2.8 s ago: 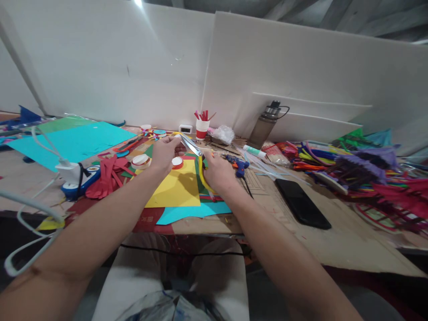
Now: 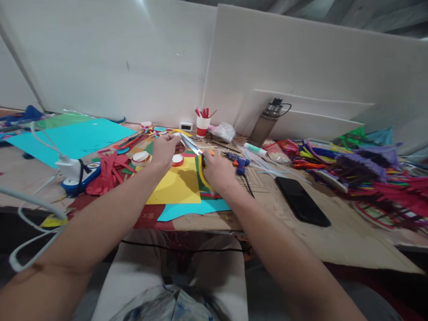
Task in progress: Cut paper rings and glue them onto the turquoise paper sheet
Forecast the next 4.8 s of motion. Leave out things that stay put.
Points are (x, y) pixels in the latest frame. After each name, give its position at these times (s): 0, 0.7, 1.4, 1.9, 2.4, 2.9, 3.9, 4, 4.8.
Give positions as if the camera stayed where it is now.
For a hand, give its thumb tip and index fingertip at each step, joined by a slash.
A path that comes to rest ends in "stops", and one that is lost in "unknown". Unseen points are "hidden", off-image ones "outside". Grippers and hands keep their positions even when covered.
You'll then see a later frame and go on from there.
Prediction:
left hand: (181, 136)/(180, 140) (182, 135)/(180, 139) (184, 136)/(181, 140) (184, 135)/(181, 140) (190, 138)/(185, 142) (190, 138)/(185, 141) (191, 139)/(186, 144) (191, 140)/(186, 144) (186, 136)/(184, 139)

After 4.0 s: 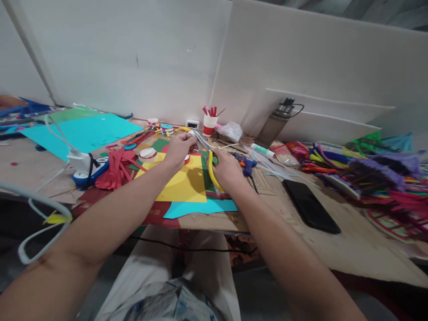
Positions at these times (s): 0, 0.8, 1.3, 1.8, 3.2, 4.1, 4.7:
thin white paper rim strip: (228, 145) (225, 144) (225, 142) (225, 142) (226, 138) (229, 136) (227, 133)

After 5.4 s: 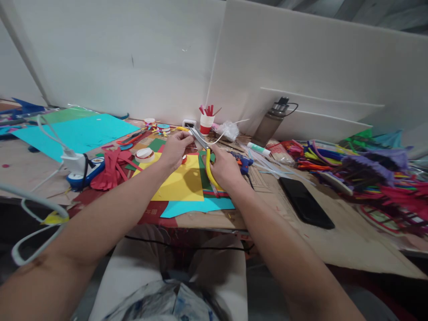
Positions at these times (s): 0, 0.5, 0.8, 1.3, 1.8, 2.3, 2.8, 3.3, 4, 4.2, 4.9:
yellow-handled scissors: (207, 151) (207, 151) (207, 151) (208, 152) (208, 152) (222, 146) (224, 154) (220, 166) (223, 173) (224, 176) (220, 166)
white paper cup ring: (190, 136) (189, 134) (190, 135) (191, 135) (191, 134) (183, 134) (184, 136) (182, 133) (171, 129) (180, 127) (194, 132)
thin white paper rim strip: (225, 131) (228, 130) (232, 127) (218, 147) (205, 164) (205, 164) (205, 164) (205, 164) (189, 200) (178, 275) hidden
left hand: (197, 137)/(193, 138) (196, 133)/(191, 136) (198, 138)/(193, 139) (197, 136)/(192, 139) (196, 137)/(190, 140) (186, 131)/(183, 134) (184, 127)/(181, 133) (186, 134)/(184, 133) (176, 124)/(176, 126) (184, 127)/(184, 128) (187, 129)/(189, 130)
right hand: (206, 157)/(207, 148) (205, 157)/(207, 149) (206, 157)/(208, 148) (206, 157)/(208, 153) (206, 157)/(207, 155) (212, 146)/(213, 149) (225, 159)/(227, 156) (226, 164)/(224, 160) (211, 189)/(206, 187) (209, 163)/(207, 165) (228, 167)/(227, 159)

